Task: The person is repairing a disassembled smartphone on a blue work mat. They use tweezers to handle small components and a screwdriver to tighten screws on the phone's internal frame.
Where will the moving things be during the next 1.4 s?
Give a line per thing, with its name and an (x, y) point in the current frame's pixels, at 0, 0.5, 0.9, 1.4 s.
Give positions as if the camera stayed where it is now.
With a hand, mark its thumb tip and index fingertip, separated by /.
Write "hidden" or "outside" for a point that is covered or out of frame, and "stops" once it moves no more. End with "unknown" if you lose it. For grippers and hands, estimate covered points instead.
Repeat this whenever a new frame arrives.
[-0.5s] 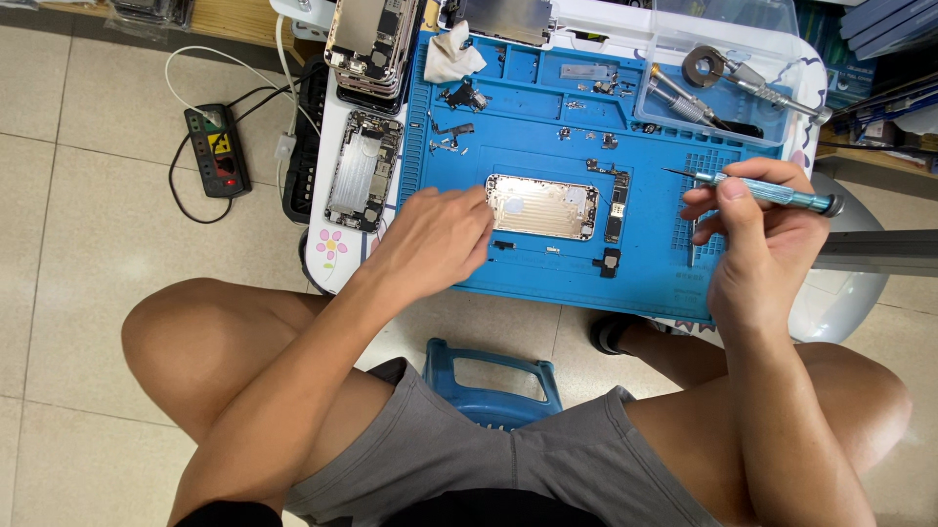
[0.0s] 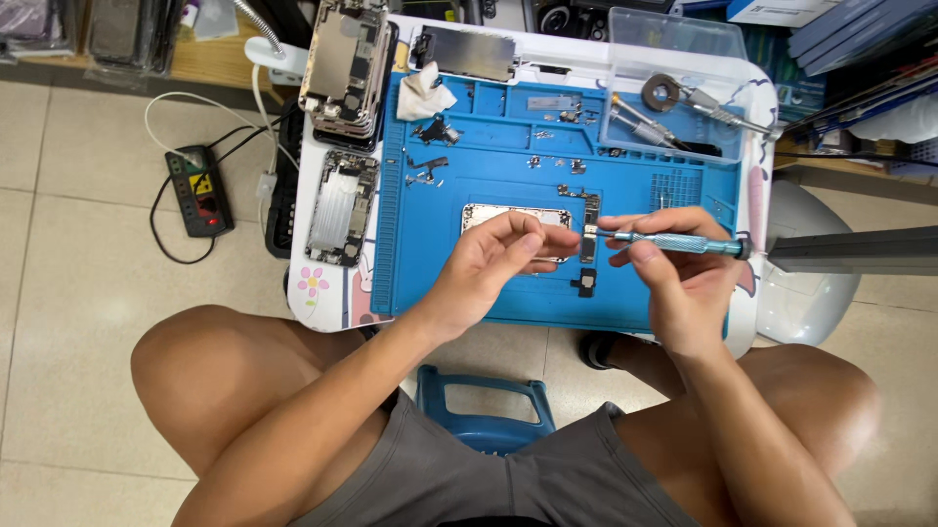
blue precision screwdriver: (679, 243) (657, 241) stops
left hand: (541, 236)/(549, 241) (562, 232)/(570, 235) (564, 234)/(569, 236) (553, 230)/(571, 237)
right hand: (630, 242)/(638, 230) (607, 241)/(613, 232) stops

